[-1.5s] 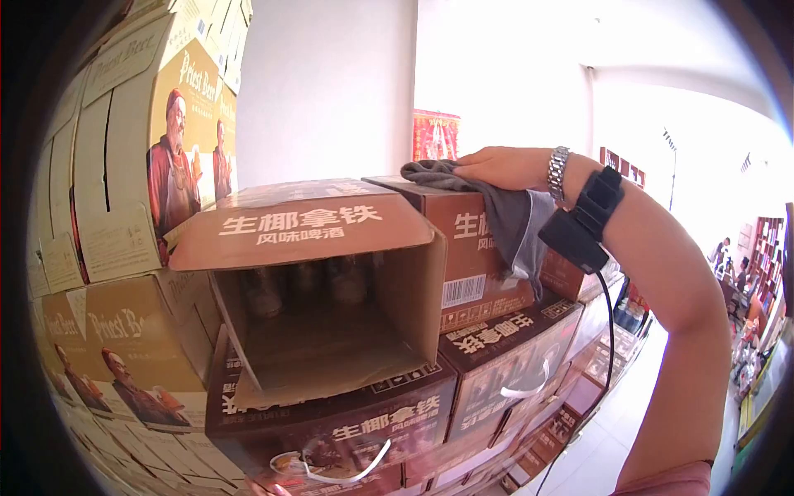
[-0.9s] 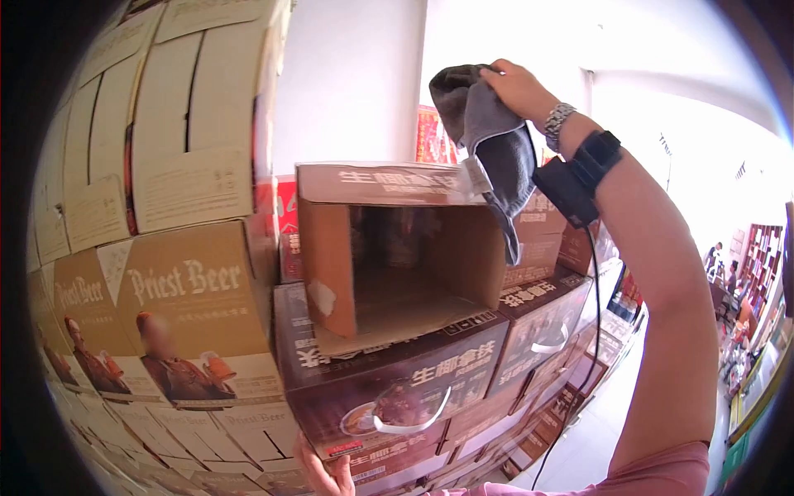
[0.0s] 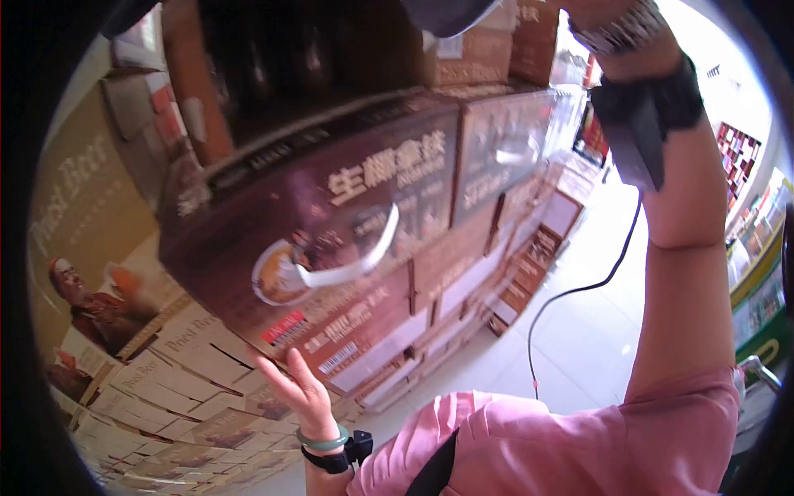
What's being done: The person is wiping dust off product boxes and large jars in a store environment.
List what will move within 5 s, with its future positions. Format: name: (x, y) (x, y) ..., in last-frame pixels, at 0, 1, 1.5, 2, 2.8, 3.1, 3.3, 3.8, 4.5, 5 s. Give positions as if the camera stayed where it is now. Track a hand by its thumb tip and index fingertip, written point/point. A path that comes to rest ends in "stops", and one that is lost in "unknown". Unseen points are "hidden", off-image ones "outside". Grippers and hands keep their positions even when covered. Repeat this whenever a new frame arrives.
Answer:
gray cleaning cloth: hidden (493, 247) (571, 185) (576, 178) (582, 175) (574, 153) (548, 148) (568, 177) (574, 177) (595, 179)

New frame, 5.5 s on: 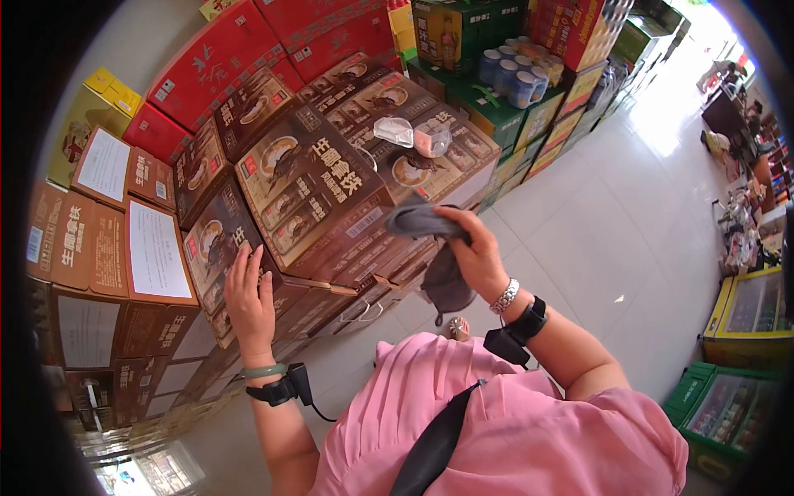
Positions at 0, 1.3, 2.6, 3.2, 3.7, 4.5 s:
gray cleaning cloth: (437, 248) (458, 92) (348, 66) (322, 103) (368, 103) (491, 124)
left hand: (267, 272)/(259, 248) (303, 201)/(286, 178) (324, 166)/(302, 161) (325, 165)/(303, 158) (324, 169)/(304, 157) (323, 175)/(312, 159)
right hand: (452, 244)/(433, 214) (460, 79)/(451, 69) (361, 72)/(353, 66) (336, 123)/(323, 122) (401, 101)/(383, 104) (489, 115)/(488, 114)

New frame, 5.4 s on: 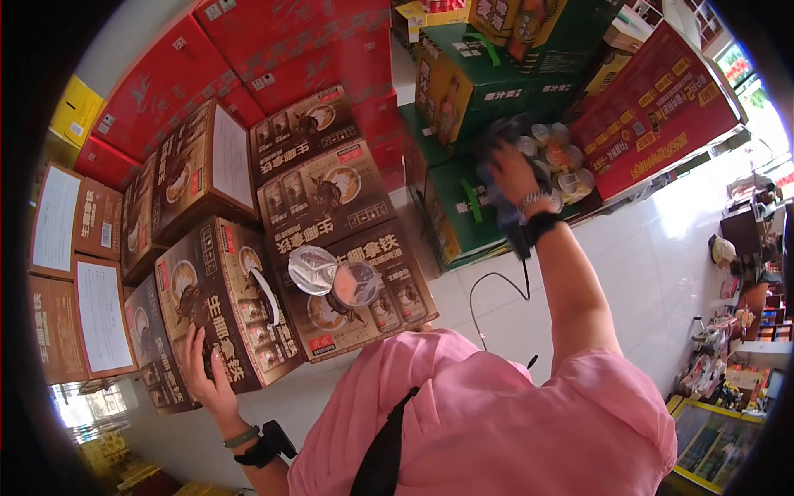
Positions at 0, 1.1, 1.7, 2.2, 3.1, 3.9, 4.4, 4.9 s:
gray cleaning cloth: (499, 149) (461, 220) (427, 175) (163, 182) (147, 164) (111, 284) (157, 370) (308, 402)
left hand: (210, 353)/(200, 330) (210, 354)/(200, 330) (209, 359)/(194, 340) (162, 387)/(144, 369) (157, 384)/(145, 365) (157, 386)/(144, 370) (156, 385)/(145, 372) (229, 409)/(210, 392)
right hand: (492, 166)/(491, 151) (480, 241)/(474, 221) (444, 168)/(430, 139) (144, 164)/(148, 142) (155, 178)/(160, 167) (128, 294)/(123, 290) (198, 407)/(182, 399) (375, 410)/(341, 397)

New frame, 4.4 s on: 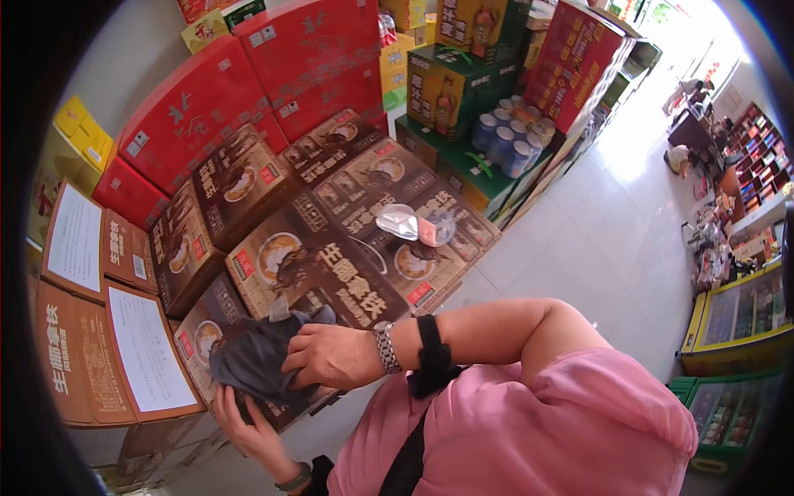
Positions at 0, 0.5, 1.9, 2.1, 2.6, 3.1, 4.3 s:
gray cleaning cloth: (258, 357) (473, 268) (444, 51) (445, 43) (478, 56) (554, 128) (541, 108)
left hand: (244, 400)/(228, 387) (397, 316)/(380, 290) (437, 51)/(431, 41) (443, 54)/(438, 45) (473, 70)/(477, 62) (557, 131)/(561, 118) (551, 116)/(552, 107)
right hand: (323, 387)/(299, 385) (517, 263)/(494, 254) (608, 188)/(601, 179) (599, 173)/(592, 166) (577, 148)/(567, 143) (595, 141)/(585, 137) (605, 150)/(598, 148)

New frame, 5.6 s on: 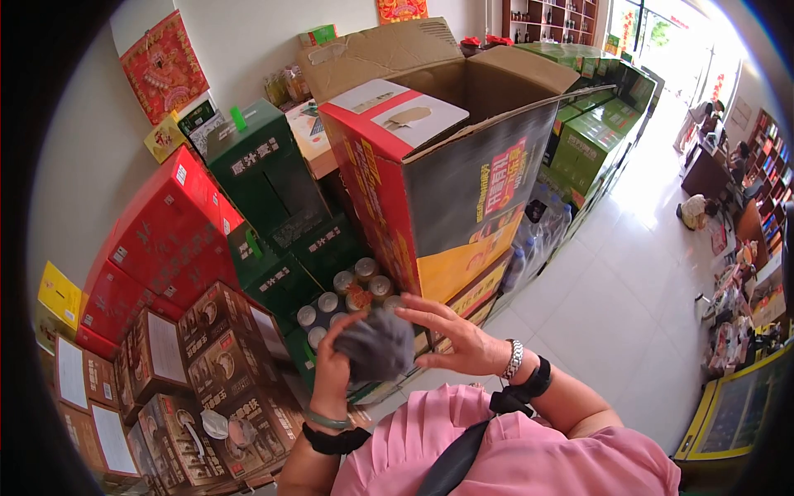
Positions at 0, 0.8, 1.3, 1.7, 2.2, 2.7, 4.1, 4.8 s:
gray cleaning cloth: (376, 345) (536, 139) (541, 135) (507, 238) (462, 190) (487, 273) (538, 249) (509, 194)
left hand: (357, 342)/(366, 316) (401, 346)/(398, 309) (385, 345)/(380, 317) (393, 331)/(390, 307) (410, 302)/(406, 282) (412, 301)/(394, 279) (428, 302)/(405, 268) (425, 273)/(386, 290)
right hand: (420, 360)/(401, 315) (533, 149)/(553, 123) (525, 153)/(542, 126) (507, 233)/(522, 224) (465, 237)/(453, 212) (487, 282)/(497, 260) (546, 244)/(539, 226) (511, 195)/(499, 183)

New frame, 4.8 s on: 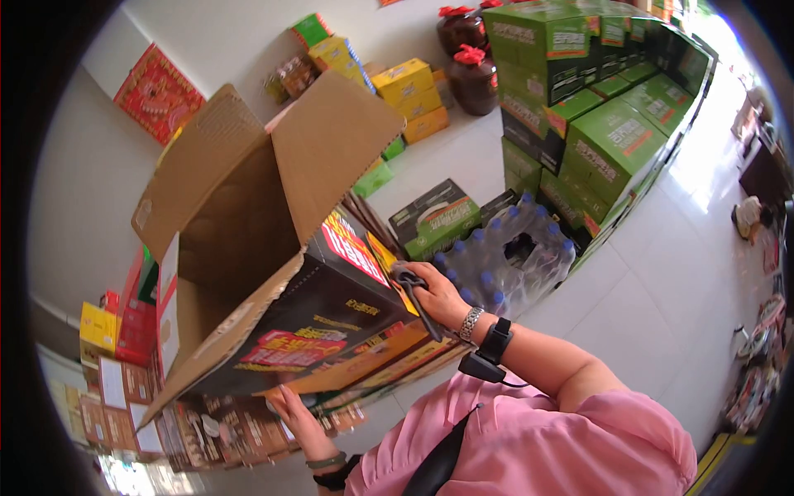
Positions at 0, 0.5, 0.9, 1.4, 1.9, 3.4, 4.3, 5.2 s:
gray cleaning cloth: (411, 285) (463, 336) (459, 288) (425, 160) (335, 110) (416, 210) (520, 195) (611, 161)
left hand: (279, 390)/(268, 385) (291, 399)/(262, 393) (294, 434)/(249, 429) (320, 410)/(237, 463) (363, 381)/(305, 390) (394, 379)/(361, 378) (406, 352)/(381, 341) (482, 409)/(462, 400)
right hand: (413, 287)/(399, 269) (450, 313)/(437, 304) (456, 267)/(445, 254) (428, 143)/(411, 123) (346, 114)/(324, 104) (425, 227)/(412, 213) (531, 194)/(515, 180) (622, 176)/(612, 161)

